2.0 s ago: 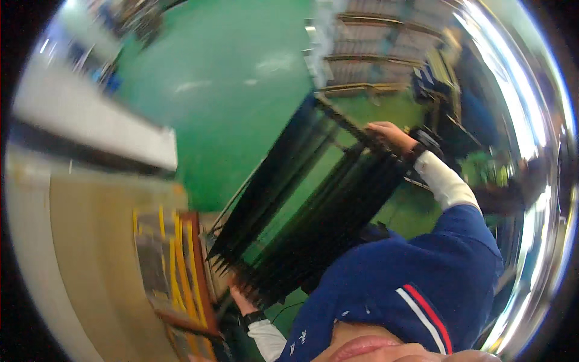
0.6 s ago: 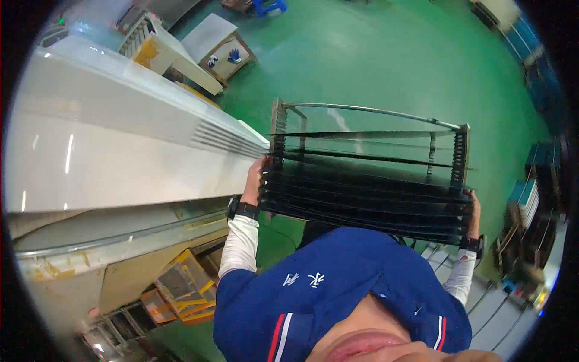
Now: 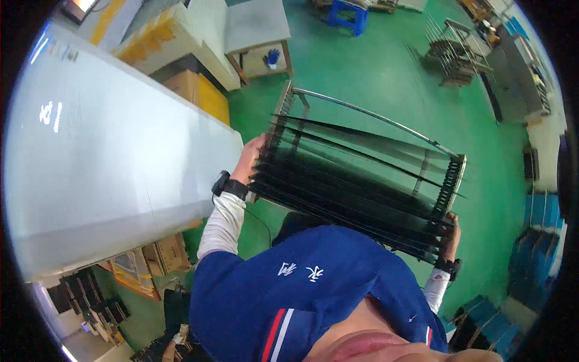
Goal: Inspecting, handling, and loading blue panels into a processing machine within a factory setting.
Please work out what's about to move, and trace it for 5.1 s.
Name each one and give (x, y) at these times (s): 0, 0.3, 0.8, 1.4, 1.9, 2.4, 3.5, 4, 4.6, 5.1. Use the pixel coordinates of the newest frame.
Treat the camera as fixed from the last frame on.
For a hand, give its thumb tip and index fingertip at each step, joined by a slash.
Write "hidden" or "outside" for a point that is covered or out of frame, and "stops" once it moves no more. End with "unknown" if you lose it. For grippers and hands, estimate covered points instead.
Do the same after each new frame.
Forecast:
metal rack of dark panels: (357, 179) (341, 97) (286, 18) (255, 6) (239, 14) (239, 20) stops
left hand: (259, 147)/(268, 152) (247, 107)/(254, 113) (228, 67)/(238, 67) (241, 53)/(246, 58) (237, 54)/(238, 57) (263, 65)/(267, 67) (395, 106)/(394, 108) (422, 164)/(419, 162) (448, 255)/(444, 250) (425, 293)/(422, 288)
right hand: (453, 224)/(443, 222) (448, 100)/(440, 104) outside outside outside outside (308, 112)/(307, 110) (323, 168)/(322, 166) (360, 206)/(357, 207) (368, 251)/(365, 246)

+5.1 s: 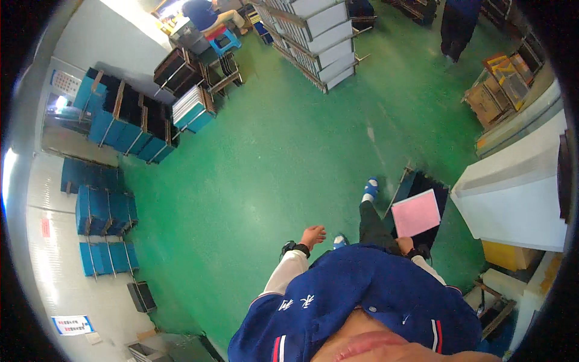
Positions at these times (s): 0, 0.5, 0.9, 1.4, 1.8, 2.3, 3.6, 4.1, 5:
left hand: (321, 226)/(322, 227) (324, 163)/(323, 164) (363, 89)/(363, 94) (379, 45)/(379, 49) (375, 43)/(375, 47) (400, 23)/(400, 26) (379, 4)/(381, 8) outside outside
right hand: (396, 241)/(397, 242) (415, 165)/(415, 167) (422, 156)/(421, 160) (425, 120)/(425, 122) (440, 85)/(441, 87) (436, 43)/(436, 45) outside outside outside/(393, 0)

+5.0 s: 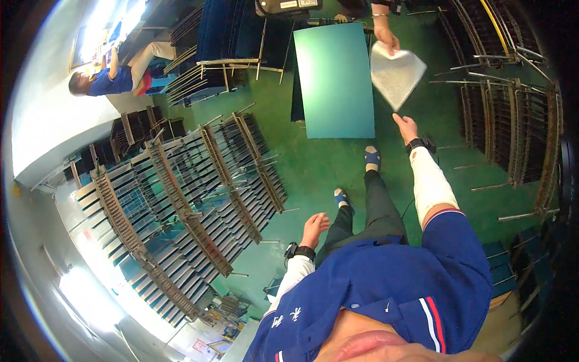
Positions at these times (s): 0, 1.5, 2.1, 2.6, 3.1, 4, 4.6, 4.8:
large glossy blue panel: (335, 82) (330, 83) (335, 120) (408, 160) (474, 322) (457, 313) outside outside
white paperwork in plastic sleeve: (396, 75) (345, 81) (355, 115) (399, 224) (407, 352) (425, 317) (391, 348) (376, 349)
left hand: (322, 215)/(326, 214) (325, 220)/(328, 220) (304, 211)/(309, 210) (301, 179)/(321, 180) (368, 212)/(387, 206) (445, 186)/(444, 189) (460, 249)/(453, 242) (454, 258)/(445, 250)
right hand: (395, 116)/(404, 118) (359, 96)/(361, 99) (369, 128)/(367, 126) (380, 237)/(380, 226) (367, 333)/(377, 330) (385, 298)/(380, 292) (361, 327)/(364, 320) (348, 329)/(356, 326)

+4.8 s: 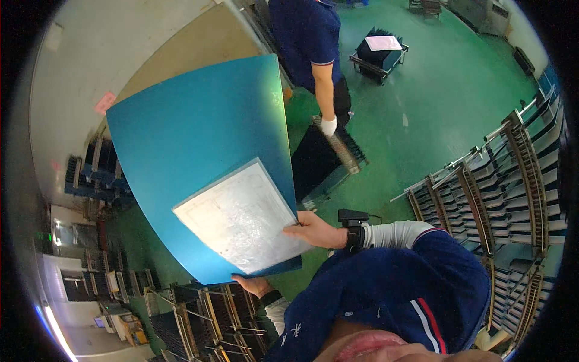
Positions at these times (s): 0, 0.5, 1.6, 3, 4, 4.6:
large glossy blue panel: (213, 163) (268, 83) (394, 127) (423, 60) (476, 58) (487, 45)
white paperwork in plastic sleeve: (242, 217) (284, 139) (396, 132) (423, 72) (485, 81) (497, 67)
left hand: (232, 276)/(240, 260) (232, 208)/(243, 191) (346, 128)/(352, 135) (391, 48)/(396, 55) (464, 45)/(465, 49) (476, 31)/(476, 34)
right hand: (286, 231)/(281, 226) (323, 166)/(317, 158) (406, 142)/(406, 142) (429, 84)/(427, 86) (490, 89)/(489, 90) (501, 74)/(498, 74)

